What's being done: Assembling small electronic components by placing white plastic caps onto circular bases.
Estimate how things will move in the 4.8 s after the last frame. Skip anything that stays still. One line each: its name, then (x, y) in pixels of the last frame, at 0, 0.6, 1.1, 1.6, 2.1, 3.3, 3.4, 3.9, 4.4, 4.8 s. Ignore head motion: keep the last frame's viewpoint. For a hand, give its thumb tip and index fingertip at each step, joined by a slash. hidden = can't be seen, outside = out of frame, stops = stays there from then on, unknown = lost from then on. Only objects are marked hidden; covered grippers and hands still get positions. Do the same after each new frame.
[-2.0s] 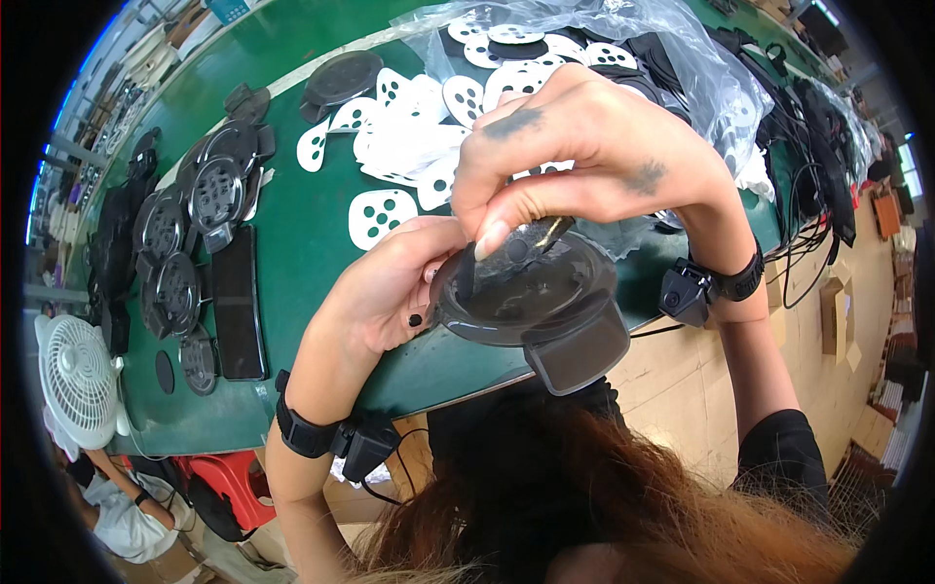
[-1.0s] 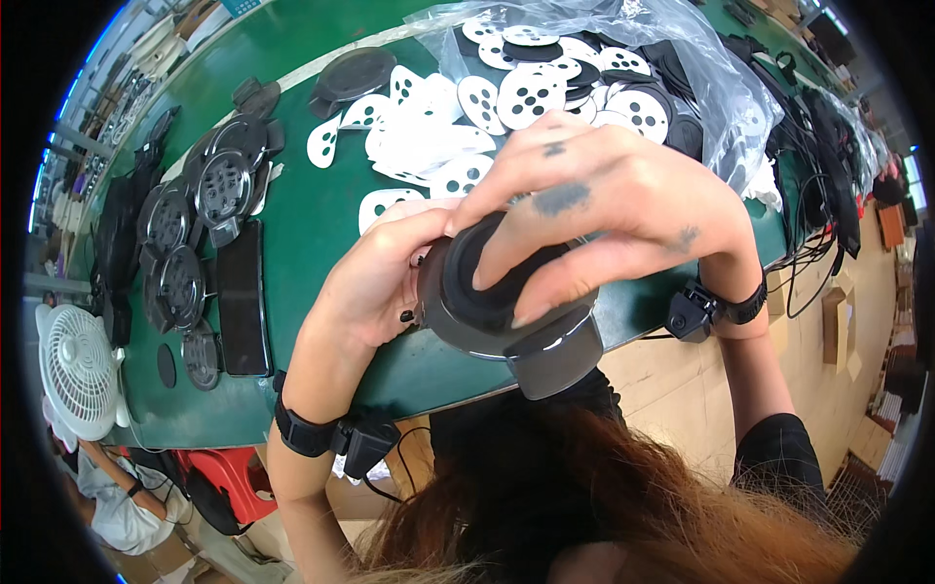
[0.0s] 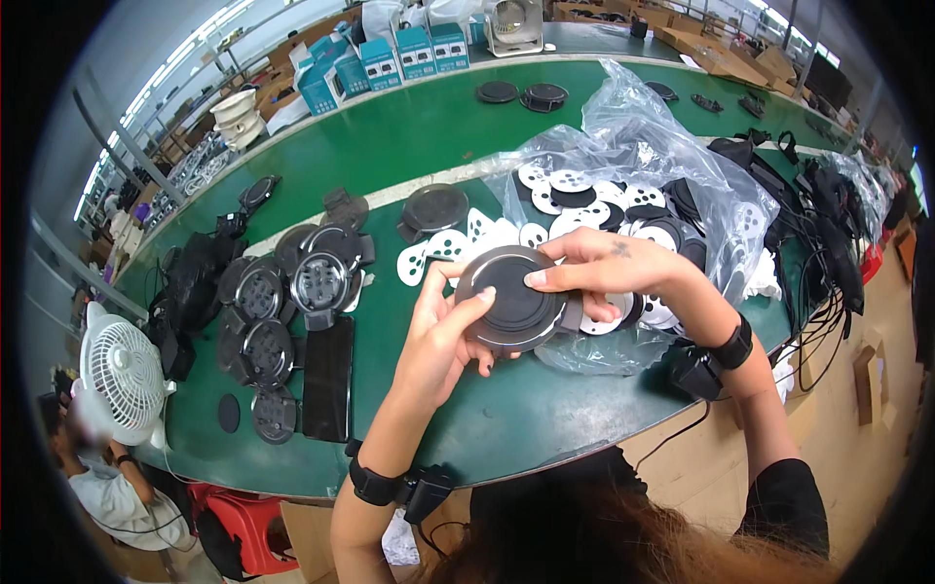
smoky translucent round base: (510, 298) (474, 134) (472, 100) stops
black round adhesive pad: (511, 293) (474, 130) (472, 98) stops
smoky translucent round base: (435, 209) (435, 209) (428, 213) (463, 246) (491, 313) (519, 355) (516, 355) (526, 359) (542, 400) (548, 393)
black round adhesive pad: hidden hidden hidden hidden (568, 237) (513, 281) (511, 281) (525, 293) (565, 315) (541, 286)
white perforated backing disc: hidden hidden hidden hidden (565, 235) (514, 279) (511, 278) (524, 262) (531, 229) hidden
left hand: (490, 289)/(479, 279) (411, 266)/(448, 257) (437, 271)/(464, 267) (412, 254)/(408, 226) (445, 279)/(473, 286) (516, 313)/(518, 309) (513, 315)/(513, 313) (522, 324)/(518, 331) (530, 354)/(523, 367) (512, 326)/(531, 338)
right hand: (532, 283)/(543, 302) (494, 139)/(504, 159) (429, 216)/(438, 177) (479, 204)/(478, 195) (576, 254)/(569, 233) (546, 322)/(533, 304) (543, 321)/(535, 304) (564, 269)/(561, 257) (556, 202)/(532, 201) (621, 332)/(489, 243)

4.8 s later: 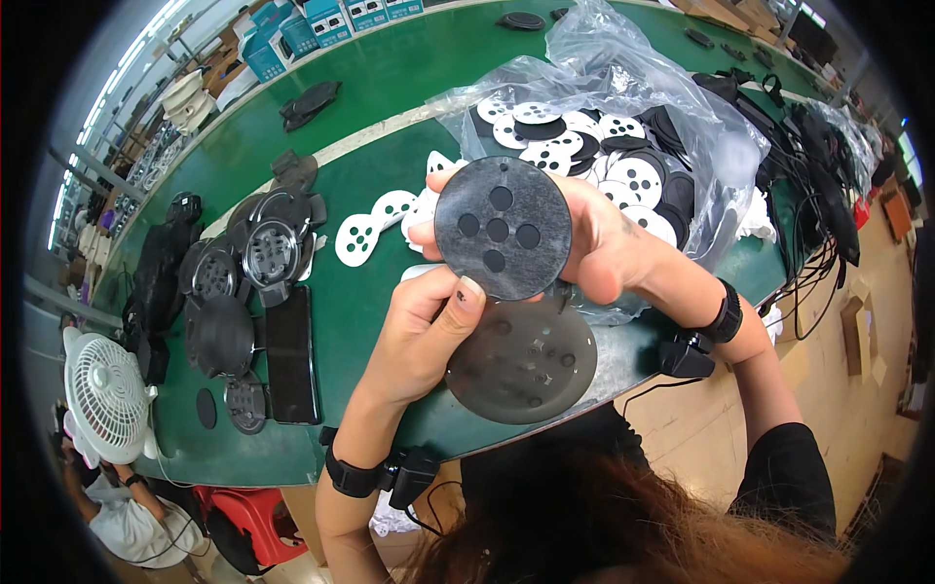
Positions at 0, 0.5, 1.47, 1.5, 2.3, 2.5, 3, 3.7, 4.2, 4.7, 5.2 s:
smoky translucent round base: (522, 358) (524, 340) (445, 223) (447, 222) (456, 230) (455, 231) (453, 207) (427, 184) (287, 50) stops
black round adhesive pad: (501, 229) (496, 211) (508, 191) (504, 194) (480, 207) (477, 208) (465, 201) (427, 182) (286, 49) stops
smoky translucent round base: (313, 101) (313, 101) (313, 101) (313, 101) (313, 101) (313, 101) (313, 101) (313, 101) (438, 43) (439, 37) (383, 200)
left hand: (471, 280)/(498, 292) (446, 257)/(496, 238) (414, 290)/(344, 246) (418, 292)/(346, 248) (456, 287)/(386, 248) (456, 283)/(384, 242) (434, 274)/(368, 234) (392, 230)/(387, 204) (386, 233)/(406, 217) (407, 237)/(425, 220) (345, 208)/(427, 186)
right hand: (606, 284)/(433, 183) (561, 207)/(459, 172) (545, 184)/(512, 159) (540, 188)/(510, 163) (520, 214)/(498, 171) (519, 215)/(499, 174) (486, 277)/(483, 150) (463, 170)/(491, 188) (468, 82)/(463, 73) (456, 52)/(448, 37) (467, 133)/(470, 121)

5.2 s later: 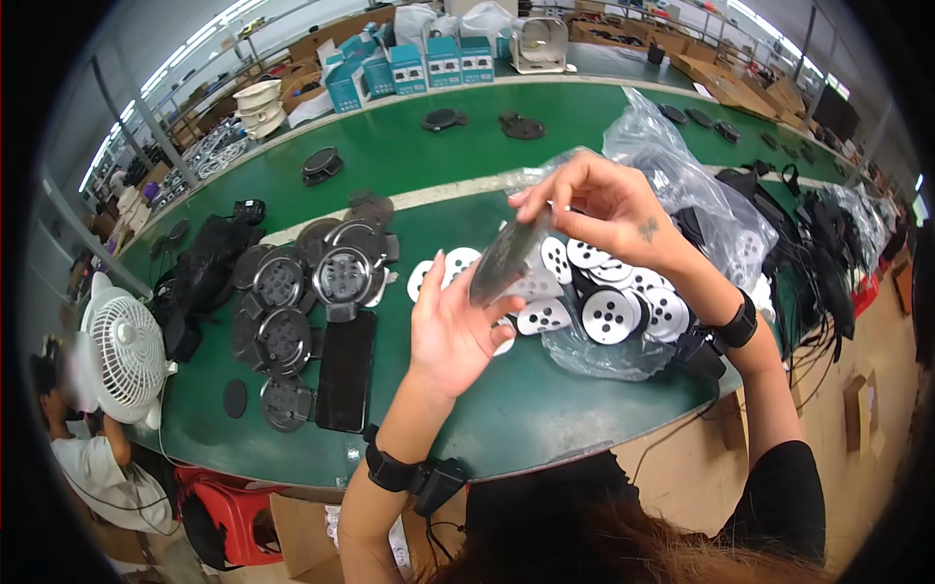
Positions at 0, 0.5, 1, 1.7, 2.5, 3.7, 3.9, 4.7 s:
smoky translucent round base: (507, 257) (519, 269) (574, 331) (547, 291) (585, 303) (587, 329) (569, 301) (566, 289)
black round adhesive pad: hidden (586, 249) (557, 288) (555, 286) (599, 326) (624, 305) (633, 274) (584, 276)
white perforated backing disc: hidden (585, 248) (557, 286) (554, 284) (613, 198) hidden hidden hidden
left hand: (437, 253)/(503, 249) (463, 273)/(465, 246) (531, 303)/(552, 307) (548, 322)/(547, 329) (560, 337)/(552, 361) (553, 319)/(564, 326) (508, 296)/(516, 281) (531, 311)/(518, 267)
right hand: (554, 218)/(560, 211) (590, 272)/(590, 249) (579, 328)/(578, 310) (568, 327)/(575, 310) (636, 214)/(630, 196) (641, 321)/(597, 271) (654, 283)/(605, 247) (600, 272)/(596, 262)

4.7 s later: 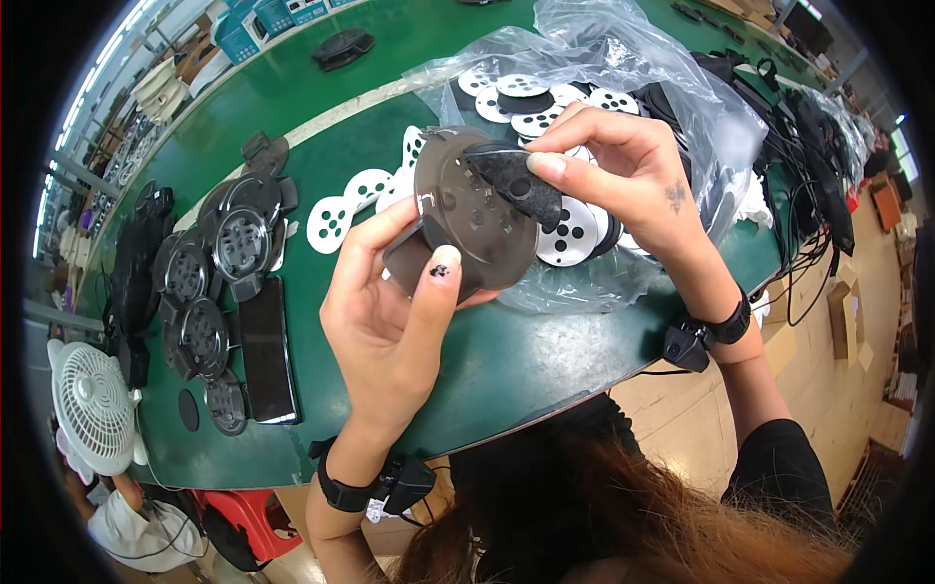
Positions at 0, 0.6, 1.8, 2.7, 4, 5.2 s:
smoky translucent round base: (475, 212) (474, 213) (482, 188) (386, 27) hidden outside
black round adhesive pad: (516, 182) (503, 185) (498, 176) (388, 24) hidden outside
smoky translucent round base: (343, 48) (343, 48) (343, 48) (343, 48) outside (460, 224)
left hand: (434, 251)/(413, 186) (478, 274)/(444, 205) (444, 260)/(425, 193) (393, 215)/(398, 190) (409, 227)/(446, 222) (390, 220)/(380, 183)
right hand: (539, 173)/(532, 159) (543, 191)/(535, 167) (512, 227)/(527, 117) (463, 9)/(437, 46) outside (560, 92)/(572, 97)

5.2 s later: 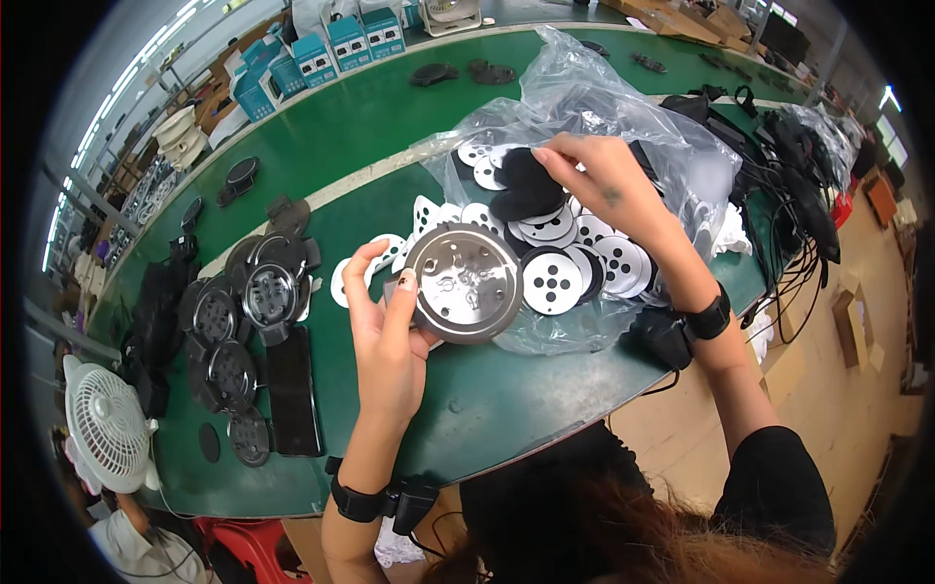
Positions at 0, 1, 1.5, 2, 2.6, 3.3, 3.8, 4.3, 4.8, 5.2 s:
smoky translucent round base: (462, 282) (469, 330) (487, 332) (534, 357) (544, 369) (462, 285) (450, 269) (461, 274) (464, 276) (458, 255)
black round adhesive pad: (527, 175) (461, 277) (472, 290) (505, 294) (496, 292) (500, 220) (494, 241) (489, 246) (485, 250) (471, 251)
white perforated backing disc: hidden (460, 274) (469, 257) (451, 222) hidden hidden hidden hidden hidden hidden
left hand: (406, 279)/(396, 249) (479, 316)/(475, 302) (476, 316)/(482, 332) (475, 340)/(493, 366) (468, 329)/(510, 358) (396, 289)/(396, 251) (449, 322)/(413, 285) (467, 321)/(432, 288) (465, 318)/(432, 288) (450, 312)/(423, 277)
right hand: (542, 162)/(553, 164) (503, 315)/(486, 301) (518, 280)/(512, 265) (506, 220)/(486, 170) (532, 357)/(457, 235) (531, 239)/(504, 197) (516, 223)/(501, 225) (511, 237)/(500, 220) (512, 242)/(502, 225) (497, 311)/(479, 203)

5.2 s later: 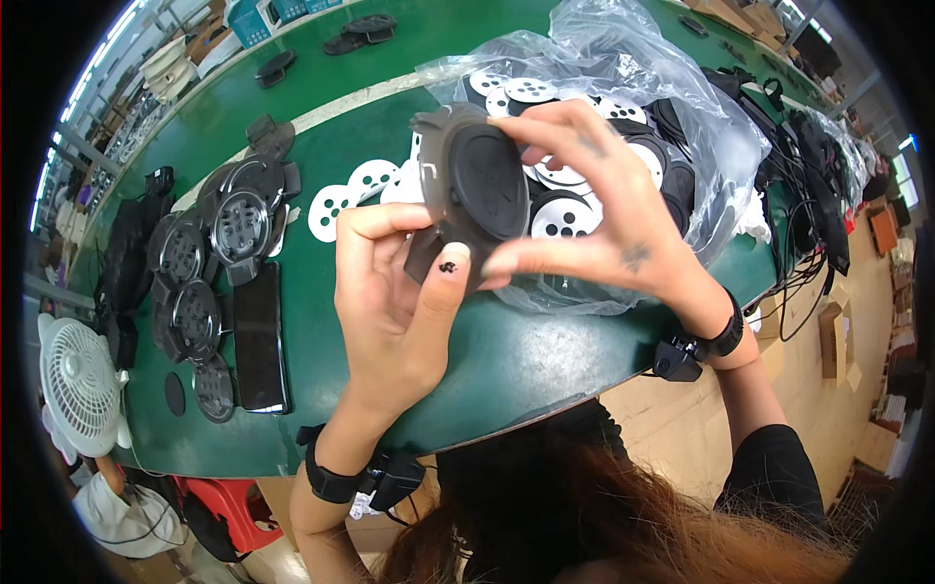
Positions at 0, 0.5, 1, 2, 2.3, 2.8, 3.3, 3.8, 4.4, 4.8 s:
smoky translucent round base: (470, 182) (499, 209) (338, 27) (327, 10) stops
black round adhesive pad: (488, 180) (497, 214) (337, 27) (326, 8) stops
smoky translucent round base: (371, 28) (371, 28) (397, 19) (419, 12) (463, 33) (389, 19) (392, 166) (423, 179) (461, 218) (465, 213)
white-backed round adhesive pad: hidden hidden hidden hidden hidden hidden hidden (509, 121) (485, 191) (472, 192)
left hand: (453, 253)/(421, 206) (464, 246)/(426, 196) (372, 200)/(432, 171) (394, 210)/(441, 198) (377, 198)/(414, 190) (357, 185)/(392, 176) (391, 184)/(425, 171) (376, 205)/(342, 163) (455, 240)/(463, 242) (463, 239)/(467, 246)
right hand: (508, 258)/(503, 123) (534, 198)/(543, 202) (432, 13)/(417, 62) (440, 23)/(441, 12) (457, 40)/(470, 22) outside/(434, 25) (449, 239)/(440, 184) (511, 163)/(502, 89) (514, 240)/(489, 195) (503, 246)/(487, 213)

